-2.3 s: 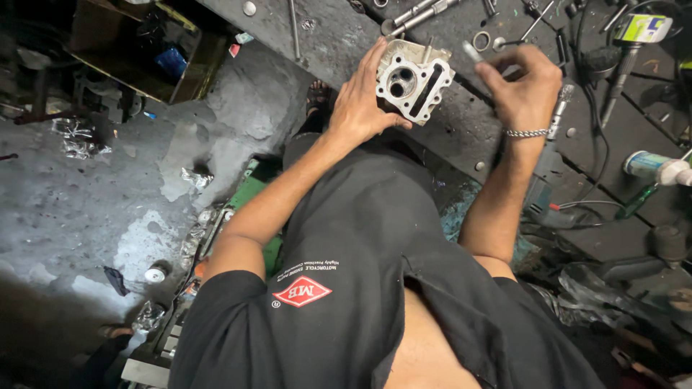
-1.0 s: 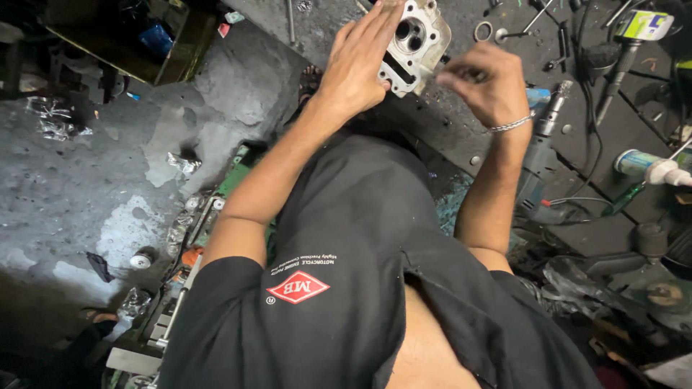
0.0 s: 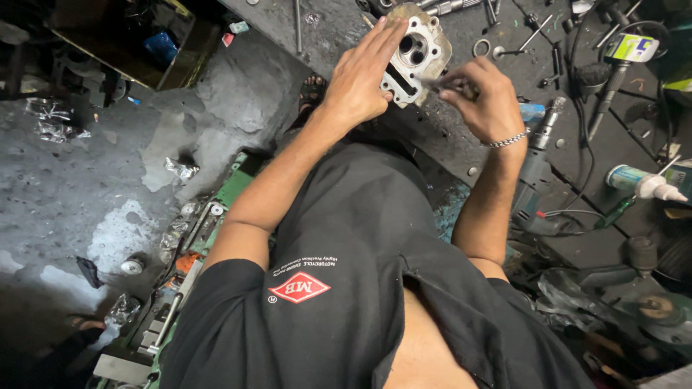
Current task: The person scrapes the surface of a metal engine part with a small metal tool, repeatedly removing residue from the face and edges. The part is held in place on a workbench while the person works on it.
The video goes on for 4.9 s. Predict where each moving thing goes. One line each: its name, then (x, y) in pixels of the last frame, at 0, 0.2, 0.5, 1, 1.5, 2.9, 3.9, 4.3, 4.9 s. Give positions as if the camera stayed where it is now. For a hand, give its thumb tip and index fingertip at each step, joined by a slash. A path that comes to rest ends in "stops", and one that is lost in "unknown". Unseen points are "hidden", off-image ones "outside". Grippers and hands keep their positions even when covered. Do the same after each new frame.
metal engine cylinder head: (412, 55) (412, 55) (417, 57) (416, 57) (417, 54) (416, 55) (405, 34) (399, 8) (387, 10)
small flat metal scraper: (437, 84) (437, 86) (436, 89) (438, 85) (448, 69) (452, 61) hidden hidden hidden
left hand: (389, 96)/(402, 22) (389, 95)/(404, 20) (389, 97)/(405, 21) (390, 97)/(406, 20) (391, 95)/(406, 19) (389, 96)/(406, 16) (421, 78)/(457, 18) (412, 83)/(446, 16) (428, 41)/(426, 14)
right hand: (440, 98)/(448, 83) (442, 82)/(447, 73) (443, 97)/(449, 82) (445, 91)/(448, 77) (453, 78)/(460, 62) (461, 71)/(468, 63) (498, 42)/(502, 37) unknown

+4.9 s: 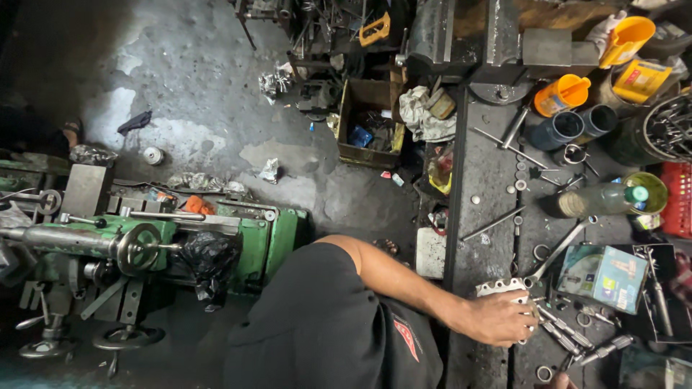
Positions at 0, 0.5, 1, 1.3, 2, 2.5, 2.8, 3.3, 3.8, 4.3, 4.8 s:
metal engine cylinder head: (505, 303) (505, 306) (513, 313) (508, 323) (505, 339) (503, 340) stops
small flat metal scraper: hidden (569, 366) (564, 370) (512, 386) (518, 374) (514, 377) (514, 383) (502, 383) (507, 388) (510, 388) (511, 385)
left hand: (509, 345)/(523, 333) (503, 353)/(519, 335) (531, 342)/(539, 331) (511, 301)/(538, 289) (461, 355)/(503, 301) (459, 353)/(502, 304) stops

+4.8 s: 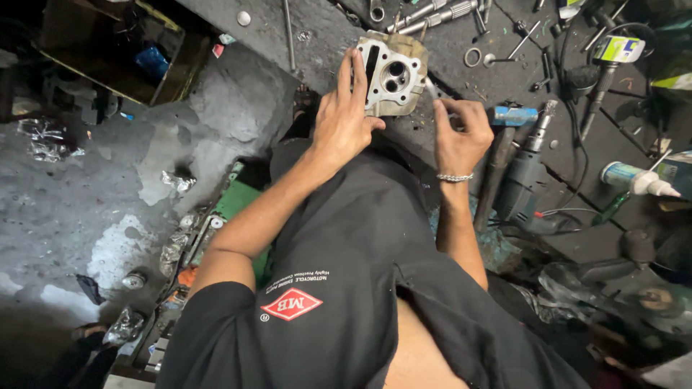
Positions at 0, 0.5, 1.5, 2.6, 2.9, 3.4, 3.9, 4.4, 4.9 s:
small flat metal scraper: (434, 92) (430, 95) (389, 118) (379, 108) (381, 107) (376, 112) (370, 119) (388, 99) (386, 82)
left hand: (382, 125)/(354, 54) (383, 125)/(355, 53) (358, 88)/(356, 51) (368, 126)/(349, 54) stops
right hand: (431, 106)/(438, 105) (431, 105)/(438, 105) (394, 126)/(397, 116) (381, 120)/(384, 111) (388, 119)/(392, 111) (380, 125)/(383, 116) (377, 130)/(380, 123) (393, 114)/(396, 107) (398, 93)/(395, 87)

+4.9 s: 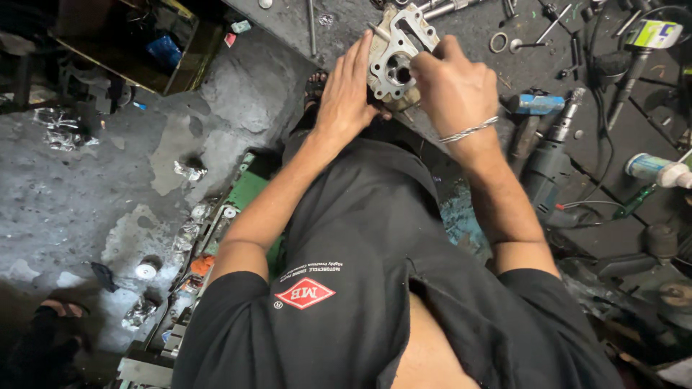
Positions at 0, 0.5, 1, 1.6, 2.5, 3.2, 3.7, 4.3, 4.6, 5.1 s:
small flat metal scraper: (407, 65) (418, 57) (424, 74) (417, 75) (423, 72) (410, 81) (417, 83) (426, 82) (412, 76) (415, 62)
right hand: (418, 77)/(416, 70) (431, 65)/(425, 57) (435, 81)/(438, 73) (421, 88)/(426, 81) (430, 79)/(432, 70) (421, 86)/(423, 78) (428, 86)/(433, 79) (432, 85)/(437, 78) (427, 90)/(425, 84) (437, 78)/(431, 71)

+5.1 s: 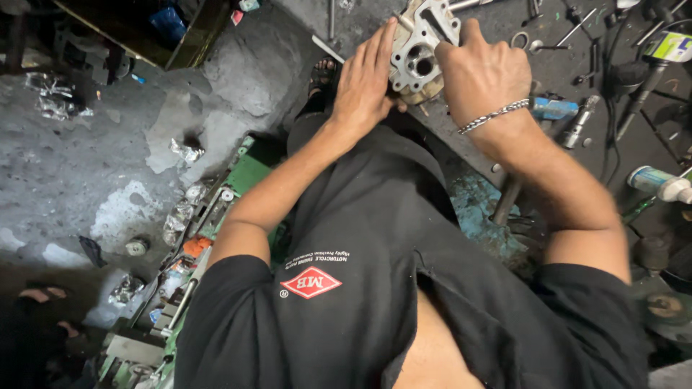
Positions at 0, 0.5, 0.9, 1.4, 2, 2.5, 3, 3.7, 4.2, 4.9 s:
metal engine cylinder head: (423, 51) (430, 43) (435, 38) (431, 38) (422, 49) (418, 54) stops
small flat metal scraper: (432, 55) (436, 43) (456, 54) (457, 45) (439, 86) (446, 81) (460, 64) (456, 65) (453, 75) (438, 86)
left hand: (395, 103)/(388, 21) (407, 100)/(395, 14) (397, 88)/(398, 11) (393, 91)/(392, 12) (399, 107)/(381, 23) (399, 111)/(378, 24) (409, 113)/(372, 31) stops
right hand: (453, 73)/(448, 65) (448, 40)/(444, 35) (470, 48)/(473, 44) (463, 55)/(471, 46) (452, 91)/(457, 81) (459, 83)/(468, 77) (459, 82)/(468, 77) (459, 86)/(466, 75) (454, 92)/(463, 83) (456, 84)/(462, 75)

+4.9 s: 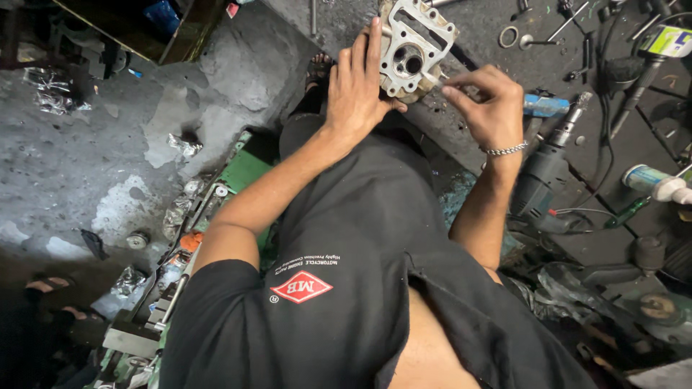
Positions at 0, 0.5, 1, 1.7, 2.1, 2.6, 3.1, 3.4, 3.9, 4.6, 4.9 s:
small flat metal scraper: (436, 82) (456, 60) (443, 76) (435, 90) (432, 90) (435, 83) (439, 72) (456, 46) (436, 60) (418, 66) (407, 86)
left hand: (404, 112)/(370, 22) (403, 114)/(370, 22) (402, 115)/(369, 26) (404, 114)/(368, 26) (404, 111)/(371, 21) (405, 109)/(371, 19) (406, 110)/(373, 18) (406, 111)/(373, 20) (403, 111)/(371, 23) (398, 101)/(373, 22) (390, 96)/(374, 21)
right hand: (455, 81)/(460, 71) (465, 71)/(472, 63) (455, 86)/(462, 74) (447, 90)/(453, 80) (447, 85)/(453, 75) (452, 71)/(459, 61) (446, 72)/(452, 59) (459, 55)/(470, 44) (443, 67)/(451, 62) (428, 67)/(436, 54) (417, 89)/(423, 76)

